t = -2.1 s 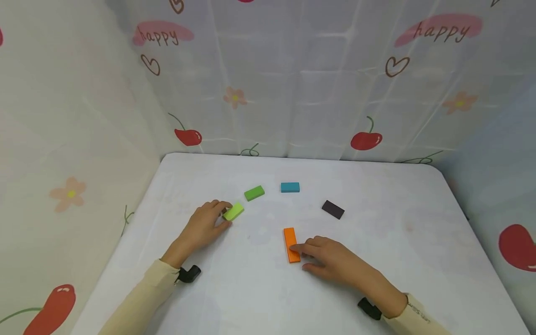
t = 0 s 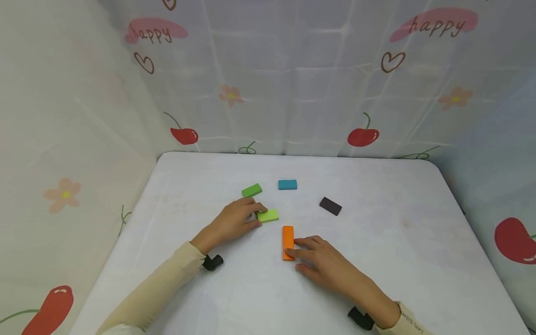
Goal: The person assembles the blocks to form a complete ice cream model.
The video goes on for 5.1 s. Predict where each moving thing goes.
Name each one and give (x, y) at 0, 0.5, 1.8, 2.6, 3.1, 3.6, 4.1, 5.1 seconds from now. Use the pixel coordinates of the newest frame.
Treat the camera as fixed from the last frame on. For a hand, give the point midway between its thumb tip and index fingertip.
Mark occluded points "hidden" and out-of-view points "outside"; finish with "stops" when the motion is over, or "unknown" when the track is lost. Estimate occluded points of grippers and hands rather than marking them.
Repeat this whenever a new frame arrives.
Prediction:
light green block: (268, 216) (274, 215) (287, 218) stops
left hand: (266, 219) (273, 217) (283, 221) (283, 222) (284, 222) (283, 222) (277, 222) (245, 202)
right hand: (293, 260) (293, 261) (293, 261) (292, 260) (292, 260) (292, 252) (296, 233) (294, 234)

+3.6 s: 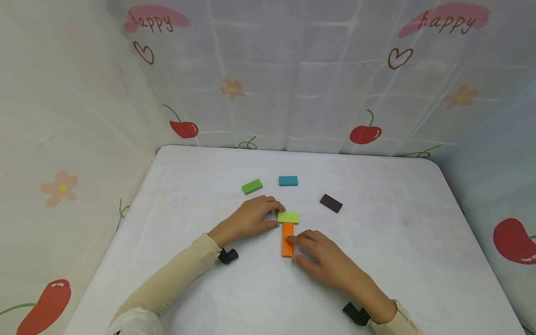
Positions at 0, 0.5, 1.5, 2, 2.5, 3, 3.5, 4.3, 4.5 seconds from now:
left hand: (284, 219) (278, 219) (246, 199) (242, 188) (247, 191) (249, 190) (249, 190) (251, 192) (252, 193)
right hand: (293, 249) (297, 231) stops

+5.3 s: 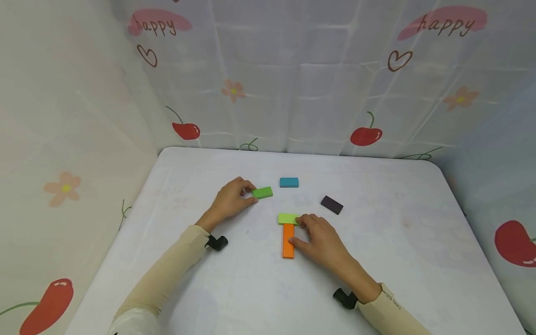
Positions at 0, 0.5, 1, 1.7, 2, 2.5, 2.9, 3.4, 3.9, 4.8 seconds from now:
green block: (262, 193) (267, 195) (272, 197) (281, 202) (283, 203) (287, 205) (287, 206) stops
left hand: (259, 195) (264, 198) (268, 200) (276, 203) (279, 204) (282, 206) (279, 203) (284, 204) (286, 206) unknown

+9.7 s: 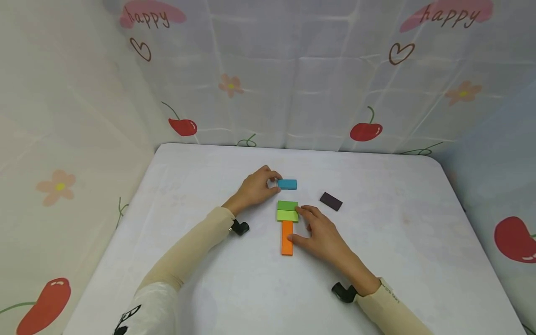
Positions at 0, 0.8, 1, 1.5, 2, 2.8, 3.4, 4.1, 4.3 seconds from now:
blue block: (287, 184) (287, 188) (286, 190) (287, 193) stops

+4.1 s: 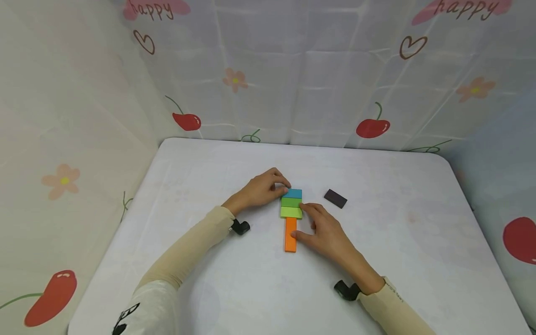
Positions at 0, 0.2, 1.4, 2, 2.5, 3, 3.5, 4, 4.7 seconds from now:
dark brown block: (336, 198) (336, 198) (336, 198) (335, 198) (335, 198) (333, 198) (326, 194) (323, 191) (317, 189)
left hand: (291, 190) (291, 190) (291, 217) stops
right hand: (297, 220) (299, 219) (350, 200) (346, 204) (346, 203) (344, 201) (338, 197) (334, 194) (329, 191)

